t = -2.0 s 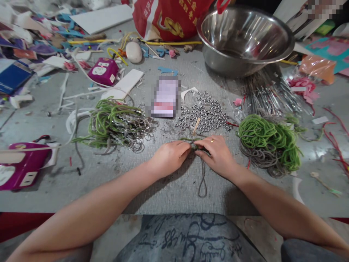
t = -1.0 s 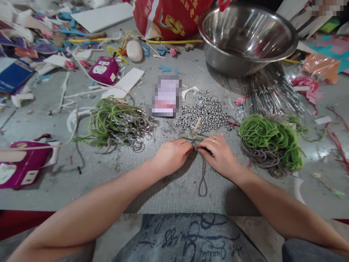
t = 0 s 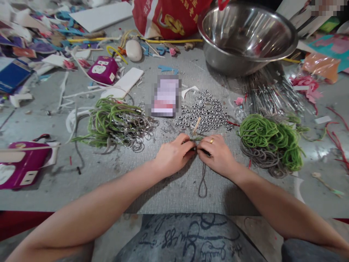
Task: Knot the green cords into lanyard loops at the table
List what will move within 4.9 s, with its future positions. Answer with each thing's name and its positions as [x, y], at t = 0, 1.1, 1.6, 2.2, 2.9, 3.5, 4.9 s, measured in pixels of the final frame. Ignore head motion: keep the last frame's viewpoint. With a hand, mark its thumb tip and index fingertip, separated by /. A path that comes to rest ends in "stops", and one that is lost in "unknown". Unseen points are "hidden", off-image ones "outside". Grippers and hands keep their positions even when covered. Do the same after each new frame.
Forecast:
left hand: [192, 151]/[192, 148] [192, 152]/[191, 148] [179, 150]/[186, 146] [171, 146]/[176, 146] [171, 145]/[171, 145] [184, 149]/[186, 147] [189, 153]/[188, 149]
right hand: [198, 149]/[199, 154] [236, 137]/[235, 142] [213, 145]/[206, 145] [216, 145]/[213, 149] [215, 145]/[210, 145] [202, 150]/[200, 151] [197, 153]/[192, 148]

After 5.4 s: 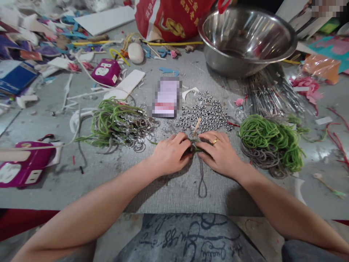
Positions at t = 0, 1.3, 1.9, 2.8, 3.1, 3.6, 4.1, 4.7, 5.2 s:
left hand: [189, 153]/[187, 149] [190, 153]/[190, 149] [191, 152]/[189, 149] [191, 152]/[188, 148] [191, 151]/[188, 148] [194, 161]/[196, 155] [194, 173]/[198, 165] [184, 148]/[187, 151] [185, 144]/[188, 151]
right hand: [199, 152]/[195, 146] [199, 145]/[198, 148] [195, 152]/[195, 152] [196, 152]/[197, 146] [197, 165]/[197, 141] [201, 160]/[197, 140] [209, 147]/[201, 139] [199, 170]/[194, 169] [187, 174]/[174, 170]

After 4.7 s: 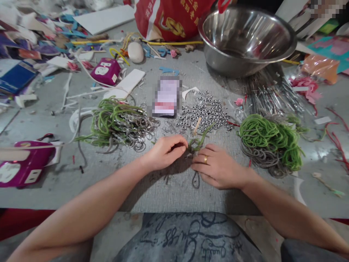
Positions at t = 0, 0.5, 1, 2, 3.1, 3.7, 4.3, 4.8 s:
left hand: [184, 147]/[187, 151] [185, 144]/[188, 150] [185, 144]/[191, 150] [195, 149]/[195, 155] [191, 142]/[195, 145] [190, 146]/[193, 148] [191, 149]/[190, 152] [190, 149]/[191, 152]
right hand: [199, 170]/[194, 169] [187, 173]/[174, 170] [186, 170]/[186, 174] [201, 150]/[196, 135] [191, 153]/[192, 149] [192, 154]/[193, 151] [197, 151]/[196, 148] [195, 155]/[195, 153]

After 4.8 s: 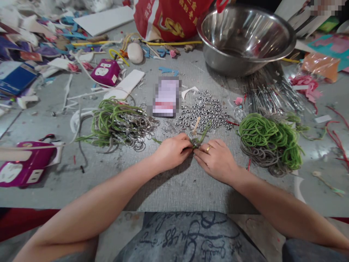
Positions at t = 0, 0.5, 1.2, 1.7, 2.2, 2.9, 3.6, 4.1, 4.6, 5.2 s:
left hand: [190, 149]/[191, 151] [188, 148]/[191, 147] [194, 157]/[188, 136] [185, 160]/[168, 131] [186, 142]/[188, 138] [189, 146]/[185, 144] [183, 151]/[180, 152] [185, 146]/[182, 147] [192, 150]/[182, 147] [183, 150]/[180, 150]
right hand: [195, 154]/[195, 153] [192, 172]/[194, 171] [199, 151]/[198, 141] [205, 153]/[222, 135] [202, 145]/[198, 140] [197, 147]/[200, 144] [204, 150]/[206, 152] [203, 144]/[204, 143] [200, 149]/[201, 147] [204, 150]/[204, 153]

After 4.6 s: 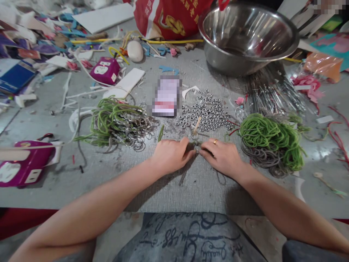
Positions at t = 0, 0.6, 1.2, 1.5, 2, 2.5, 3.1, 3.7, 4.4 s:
left hand: [192, 150]/[183, 147] [184, 151]/[180, 151] [189, 149]/[180, 148] [182, 143]/[177, 146] [178, 140]/[181, 140] [184, 138]/[189, 136] [178, 136]/[185, 135] [186, 146]/[190, 148] [172, 139]/[178, 135]
right hand: [200, 149]/[201, 147] [204, 151]/[205, 153] [199, 154]/[205, 154] [205, 144]/[211, 148] [213, 126]/[207, 124] [209, 122]/[209, 122] [212, 122]/[210, 123] [197, 149]/[197, 149] [198, 148]/[200, 149]

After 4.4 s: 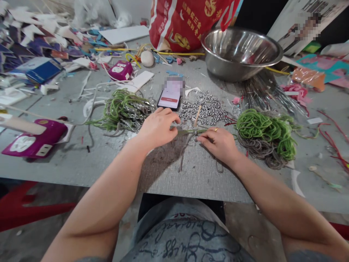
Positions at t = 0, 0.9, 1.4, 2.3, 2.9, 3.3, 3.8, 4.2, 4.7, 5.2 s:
left hand: [174, 129]/[179, 126] [187, 122]/[185, 125] [186, 119]/[184, 124] [195, 138]/[206, 133] [194, 132]/[200, 130] [190, 140]/[199, 119] [198, 140]/[202, 133] [195, 138]/[195, 141] [196, 138]/[196, 144] [196, 136]/[196, 141]

